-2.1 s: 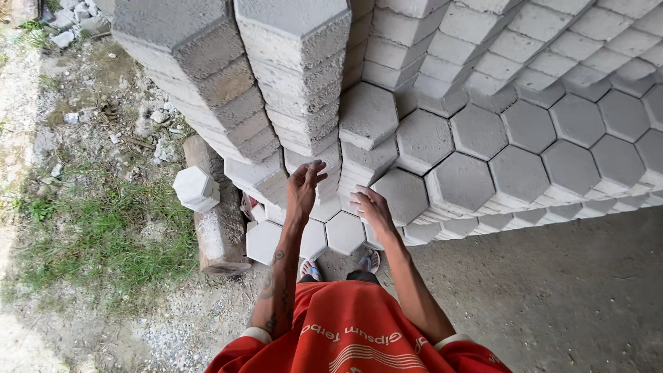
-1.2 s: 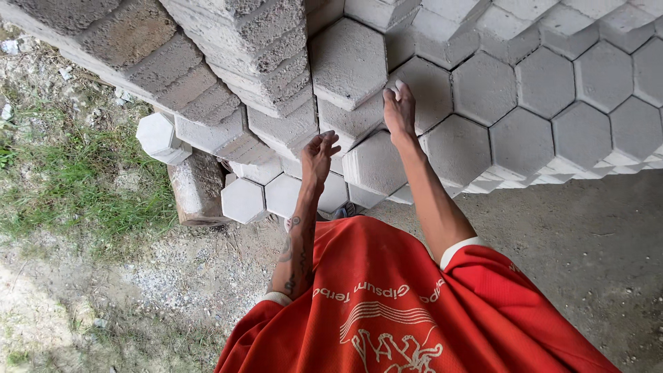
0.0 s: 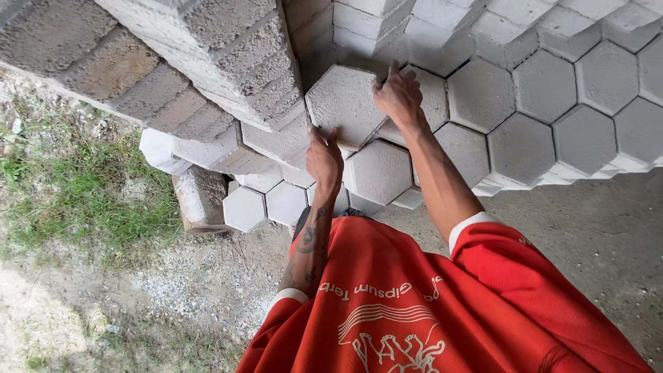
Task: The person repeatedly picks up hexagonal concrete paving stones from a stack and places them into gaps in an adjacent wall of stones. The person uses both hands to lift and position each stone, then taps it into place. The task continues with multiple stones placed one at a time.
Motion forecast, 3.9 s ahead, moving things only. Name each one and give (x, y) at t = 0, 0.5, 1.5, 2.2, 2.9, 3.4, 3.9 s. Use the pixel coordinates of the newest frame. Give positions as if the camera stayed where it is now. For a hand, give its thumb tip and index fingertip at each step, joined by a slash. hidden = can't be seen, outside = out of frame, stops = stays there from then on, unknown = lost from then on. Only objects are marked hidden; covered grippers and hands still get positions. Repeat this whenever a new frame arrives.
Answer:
grey hexagonal paving stone: (345, 106) (361, 141) (390, 178) (391, 166) stops
left hand: (334, 129)/(314, 128) (337, 139)/(321, 135) (360, 180)/(362, 184) (361, 167)/(360, 175) (358, 167)/(354, 169) (272, 141)/(281, 125) (134, 74)/(87, 29)
right hand: (377, 79)/(396, 62) (392, 131)/(402, 128) (412, 198)/(411, 196) (417, 183)/(408, 187) (410, 183)/(414, 186) (346, 147)/(364, 131) outside

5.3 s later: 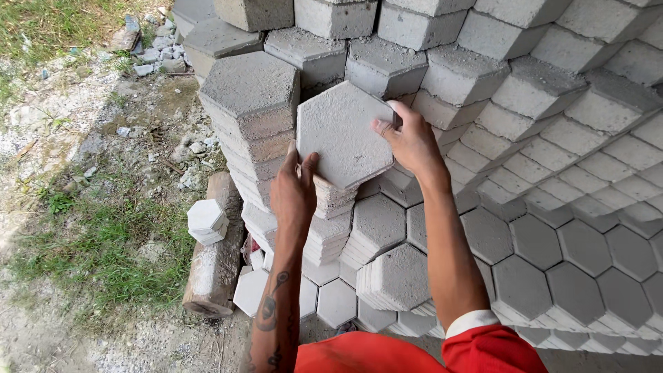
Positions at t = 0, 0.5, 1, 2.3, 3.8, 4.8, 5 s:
grey hexagonal paving stone: (345, 134) (354, 169) (344, 302) (336, 289) (343, 280) stops
grey hexagonal paving stone: hidden (327, 115) (327, 115) (327, 115) (327, 115) (327, 151) (324, 157)
left hand: (315, 151)/(293, 143) (308, 174)/(299, 155) (328, 277)/(321, 270) (325, 273)/(323, 278) (312, 203)/(312, 192) (307, 165)/(305, 160) (301, 175)/(294, 167)
right hand: (375, 121)/(385, 107) (385, 187)/(403, 172) (366, 307)/(379, 302) (351, 295)/(351, 293) (383, 163)/(388, 164) (362, 135)/(374, 123) (362, 145)/(373, 135)

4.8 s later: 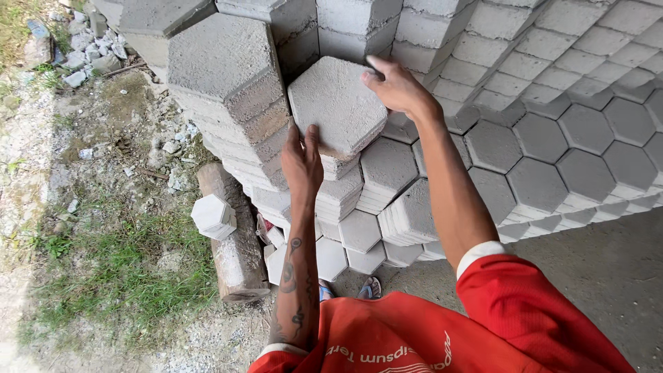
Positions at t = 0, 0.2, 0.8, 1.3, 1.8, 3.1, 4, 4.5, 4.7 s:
grey hexagonal paving stone: (337, 104) (336, 111) (361, 186) (361, 256) (361, 238) (362, 226) stops
grey hexagonal paving stone: hidden hidden hidden hidden hidden (303, 99) (337, 121) (335, 123) (339, 127)
left hand: (313, 126)/(307, 122) (309, 139)/(295, 133) (331, 187)/(316, 169) (348, 240)/(341, 233) (349, 225)/(344, 219) (338, 264)/(339, 268) (318, 145)/(300, 140) (317, 147)/(315, 148) (313, 153)/(300, 151)
right hand: (363, 74)/(370, 57) (366, 85)/(373, 72) (396, 192)/(408, 176) (380, 257)/(388, 255) (379, 236)/(385, 234) (381, 246)/(375, 250) (354, 154)/(369, 150) (355, 96)/(366, 73) (365, 108)/(366, 95)

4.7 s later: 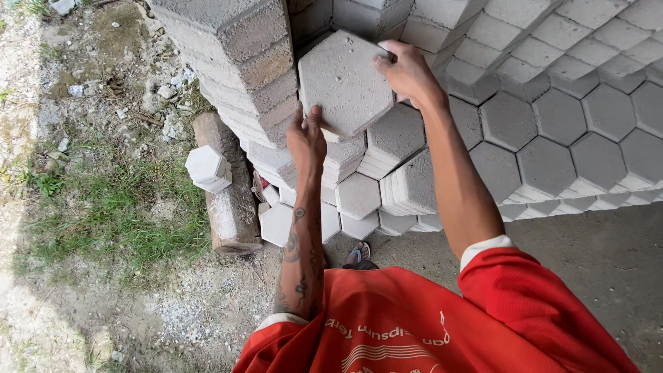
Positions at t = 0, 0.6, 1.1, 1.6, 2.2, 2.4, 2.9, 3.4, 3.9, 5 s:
grey hexagonal paving stone: (346, 82) (353, 208) (358, 213) (359, 202) (362, 196) (361, 198) (362, 192) stops
grey hexagonal paving stone: hidden hidden hidden hidden hidden hidden (334, 70) (334, 70) (338, 91) (348, 101)
left hand: (315, 106)/(300, 104) (327, 203)/(319, 189) (347, 200)/(338, 194) (346, 196)/(346, 198) (344, 188)/(347, 194) (340, 193)/(343, 194) (343, 196)/(340, 197) (326, 142)/(326, 137) (318, 111)/(303, 109) (318, 121)/(309, 106)
right hand: (378, 59)/(381, 44) (386, 206)/(393, 191) (380, 212)/(386, 208) (378, 208)/(391, 211) (378, 213)/(375, 209) (379, 212)/(373, 213) (380, 205)/(380, 206) (376, 85)/(383, 83) (349, 132)/(360, 127) (381, 93)/(387, 78)

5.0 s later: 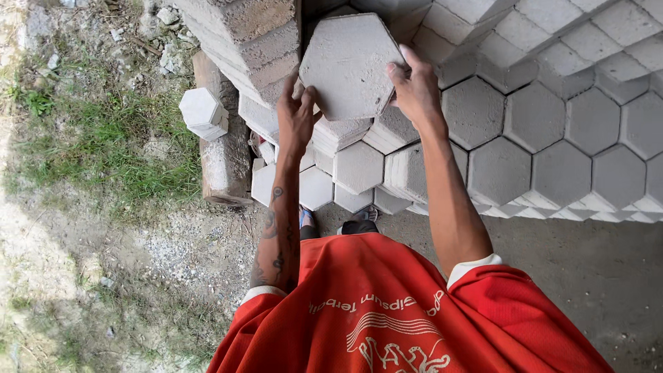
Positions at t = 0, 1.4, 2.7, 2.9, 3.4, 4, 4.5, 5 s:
grey hexagonal paving stone: (350, 67) (365, 175) (367, 163) stops
grey hexagonal paving stone: hidden hidden (338, 58) (338, 58) (338, 58) (344, 72) (343, 82) (342, 110)
left hand: (310, 88)/(302, 67) (349, 171)/(342, 161) (342, 167)/(330, 170) (329, 182)/(327, 185) (324, 110)/(321, 100) (320, 92)/(307, 84) (320, 101)/(314, 95) (316, 125)/(309, 110)
right hand: (389, 65)/(400, 45) (380, 186)/(389, 183) (379, 191)/(377, 191) (369, 198)/(370, 198) (388, 74)/(393, 72) (362, 94)/(375, 94) (379, 49)/(394, 32) (372, 96)/(383, 86)

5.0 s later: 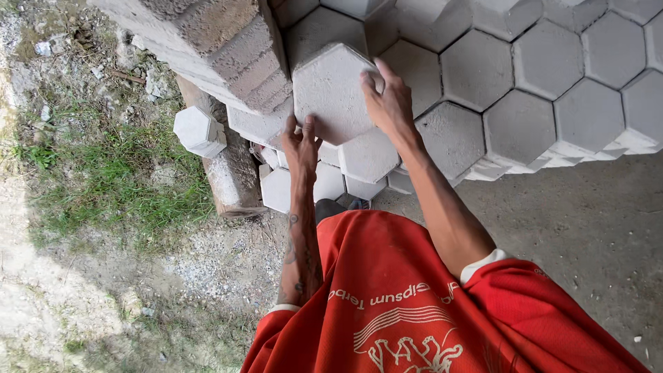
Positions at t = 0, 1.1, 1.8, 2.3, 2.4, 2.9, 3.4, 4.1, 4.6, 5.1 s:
grey hexagonal paving stone: (335, 94) (374, 166) (374, 149) (374, 139) stops
grey hexagonal paving stone: (323, 33) (323, 33) (323, 33) (323, 33) (323, 33) (327, 46) (334, 83) (352, 120) (389, 172) (389, 164)
left hand: (309, 117)/(299, 102) (347, 164)/(340, 164) (347, 153)/(346, 158) (342, 160)/(341, 158) (339, 154)/(339, 151) (303, 116)/(308, 114) (305, 106)/(295, 100) (316, 132)/(309, 115) (357, 170)/(348, 157) (354, 164)/(343, 157)
right hand: (365, 73)/(375, 59) (398, 176)/(396, 185) (393, 168)/(385, 176) (389, 160)/(401, 170) (389, 139)/(392, 143) (359, 55)/(362, 60) (363, 124)/(365, 132) (396, 119)/(396, 109) (423, 176)/(423, 173) (417, 183)/(425, 179)

